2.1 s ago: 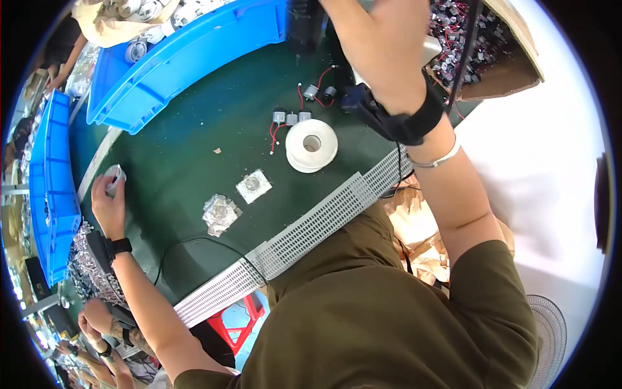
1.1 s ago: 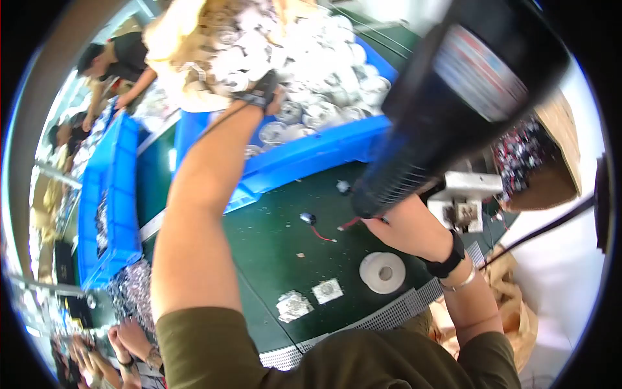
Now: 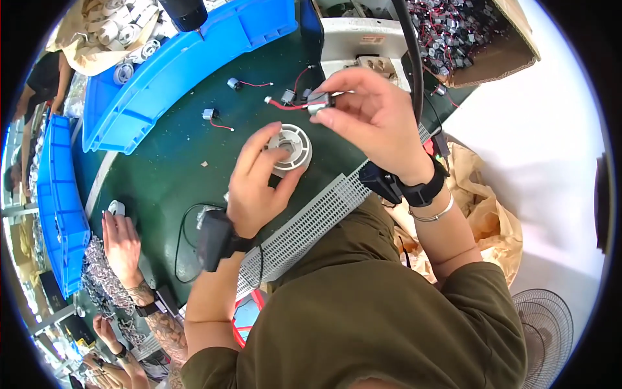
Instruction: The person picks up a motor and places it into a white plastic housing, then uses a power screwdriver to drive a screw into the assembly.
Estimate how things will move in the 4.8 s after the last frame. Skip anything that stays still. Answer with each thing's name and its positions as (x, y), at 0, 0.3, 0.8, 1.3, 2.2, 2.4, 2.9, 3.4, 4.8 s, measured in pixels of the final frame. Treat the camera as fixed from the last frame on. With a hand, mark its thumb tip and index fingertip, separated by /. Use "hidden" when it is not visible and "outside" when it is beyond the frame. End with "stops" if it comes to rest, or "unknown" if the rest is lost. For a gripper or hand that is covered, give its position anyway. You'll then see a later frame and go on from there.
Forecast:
black power screwdriver: (185, 12) (185, 12) (185, 12) (185, 12) (209, 2) (401, 26) (412, 52) (422, 67) (356, 69)
small motor with red wire: (319, 101) (301, 129) (299, 120) (295, 142) (289, 147) (288, 147) (281, 151) (282, 151) (298, 147)
left hand: (296, 168)/(285, 153) (286, 166)/(263, 134) (279, 166)/(269, 106) (306, 164)/(275, 116) (292, 170)/(291, 145) (289, 171)/(288, 145) (281, 173)/(283, 146) (284, 171)/(282, 146) (302, 170)/(296, 148)
right hand: (325, 112)/(321, 82) (309, 140)/(300, 117) (310, 133)/(299, 105) (298, 154)/(297, 133) unknown

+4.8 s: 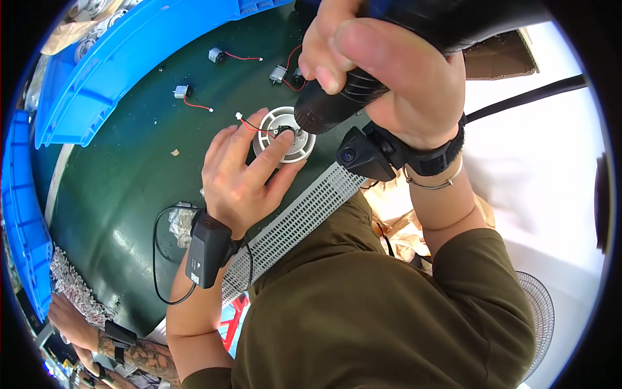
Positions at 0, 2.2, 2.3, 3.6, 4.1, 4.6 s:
black power screwdriver: (398, 53) outside outside outside hidden (445, 48)
white round plastic housing: (287, 134) (85, 235) (85, 235) (85, 235) hidden hidden
white round plastic housing: hidden (241, 130) (258, 130) (277, 133) (287, 135) (272, 138)
small motor with red wire: (286, 133) (85, 235) (85, 235) hidden hidden hidden
small motor with red wire: (182, 91) (329, 74) (328, 80) hidden (290, 137) (275, 137)
left hand: (293, 160)/(289, 135) (273, 150)/(237, 88) (288, 155)/(250, 92) (285, 166)/(287, 97) (292, 161)/(291, 137) (274, 161)/(270, 137)
right hand: (306, 40)/outside (340, 86)/(326, 57) (338, 90)/(325, 61) (313, 142)/(291, 143) unknown

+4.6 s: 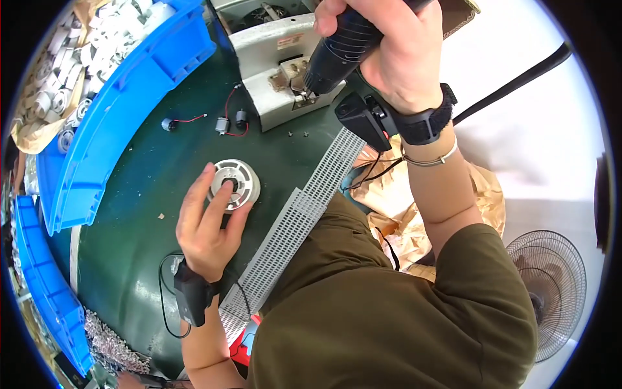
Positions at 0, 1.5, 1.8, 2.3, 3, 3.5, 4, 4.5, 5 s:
black power screwdriver: (350, 41) (282, 72) (285, 72) (299, 75) (61, 52) stops
white round plastic housing: (231, 185) (242, 180) (242, 178) (248, 182) (95, 278) hidden hidden hidden (102, 298)
white round plastic housing: hidden hidden hidden hidden hidden hidden hidden (85, 190) (236, 184)
small motor with red wire: (230, 185) (242, 179) (241, 177) (245, 181) hidden hidden hidden hidden hidden
small motor with red wire: (223, 124) (223, 124) (223, 124) (223, 124) hidden hidden hidden (205, 107) (234, 169)
left hand: (241, 203)/(228, 186) (254, 199)/(237, 183) (256, 199)/(238, 183) (258, 202)/(240, 185) (94, 270)/(77, 273) (98, 60)/(93, 48) (84, 52)/(75, 39) (84, 206)/(66, 187) (258, 199)/(220, 164)
right hand: outside (133, 75)/(119, 3) (134, 117)/(118, 32) (169, 153)/(139, 95) (206, 107)/(196, 105) (219, 148)/(223, 149) (190, 144)/(193, 138) (216, 114)/(203, 105) (254, 162)/(235, 148)

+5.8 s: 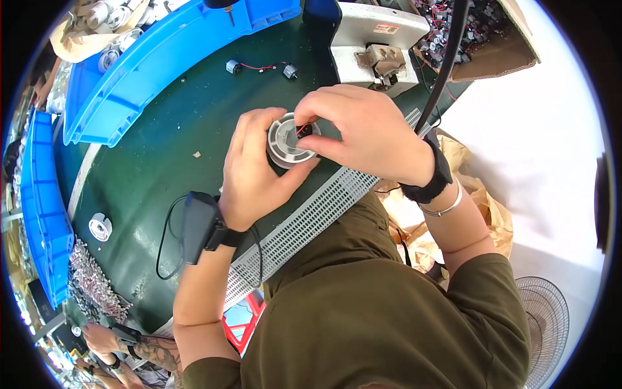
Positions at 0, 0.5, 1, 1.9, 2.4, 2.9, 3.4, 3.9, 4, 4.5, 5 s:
black power screwdriver: (220, 4) (220, 4) outside (454, 56) (385, 58) (367, 66) (375, 65) outside outside stops
white round plastic housing: (293, 139) (297, 136) (293, 139) (283, 144) (293, 137) (298, 136) (301, 139) (134, 157) (103, 203) (105, 211) (106, 221)
small motor with red wire: (300, 133) (296, 135) (291, 138) (281, 142) (293, 137) (297, 135) (300, 138) hidden hidden hidden hidden
small motor with red wire: (233, 67) (233, 67) (233, 67) (233, 67) (233, 67) (233, 67) (233, 67) (233, 67) (233, 67) (233, 67) (293, 56)
left hand: (307, 158)/(283, 112) (306, 175)/(290, 135) (297, 162)/(292, 135) (286, 163)/(285, 136) (301, 161)/(296, 138) (304, 159)/(297, 137) (306, 163)/(300, 140) (144, 170)/(132, 161) (111, 205)/(102, 198) (134, 9)/(133, 9) outside
right hand: (308, 141)/(307, 121) outside unknown

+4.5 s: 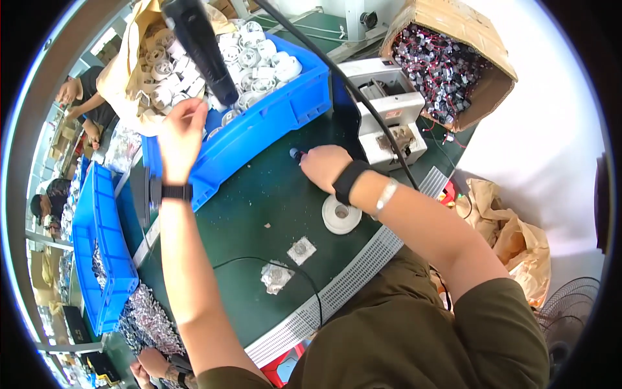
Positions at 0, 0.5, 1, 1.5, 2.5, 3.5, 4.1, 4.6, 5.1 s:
black power screwdriver: (199, 47) (199, 47) (199, 47) (199, 47) (199, 47) (426, 114) (428, 119) (401, 129) (371, 141)
white round plastic housing: hidden hidden (172, 85) (339, 211) (340, 207) (336, 212) (338, 212) (340, 210) (342, 209)
small motor with red wire: (295, 154) (333, 150) (349, 161) (358, 184) (340, 207) (334, 212) (334, 213) (338, 210) (342, 208)
left hand: (202, 105)/(199, 103) (302, 72)/(294, 68) (182, 91)/(176, 83) (345, 229)/(328, 205) (348, 233)/(329, 189) (334, 228)/(335, 211) (334, 230)/(335, 213) (344, 225)/(338, 211) (349, 225)/(342, 211)
right hand: (313, 168)/(314, 166) (342, 154)/(337, 142) (352, 169)/(347, 155) (364, 192)/(357, 172) (365, 194)/(346, 182) (432, 83)/(432, 60) (429, 97)/(433, 68) (388, 97)/(379, 65) (324, 137)/(322, 100)

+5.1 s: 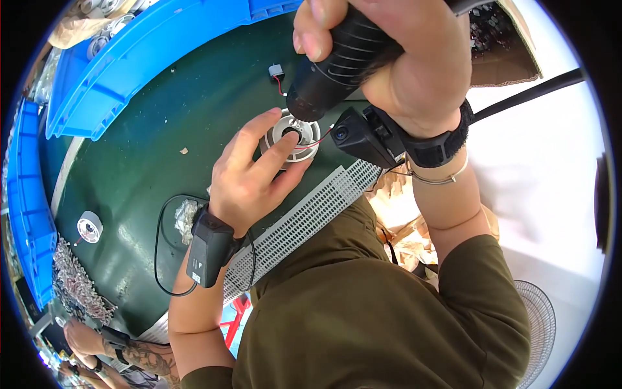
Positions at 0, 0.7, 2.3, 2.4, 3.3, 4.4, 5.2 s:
black power screwdriver: (355, 53) (358, 62) hidden hidden hidden hidden (444, 52)
white round plastic housing: (293, 136) (295, 136) hidden (92, 204) stops
white round plastic housing: hidden hidden hidden hidden (290, 140) (291, 139) (275, 142)
small motor with red wire: (276, 71) (276, 71) (306, 84) (333, 73) (305, 124) (291, 139) (278, 140)
left hand: (297, 160)/(291, 139) (299, 160)/(290, 139) outside unknown
right hand: outside (294, 26)/outside (307, 109)/(296, 80) (335, 95)/(326, 64) (314, 136)/(298, 111) unknown

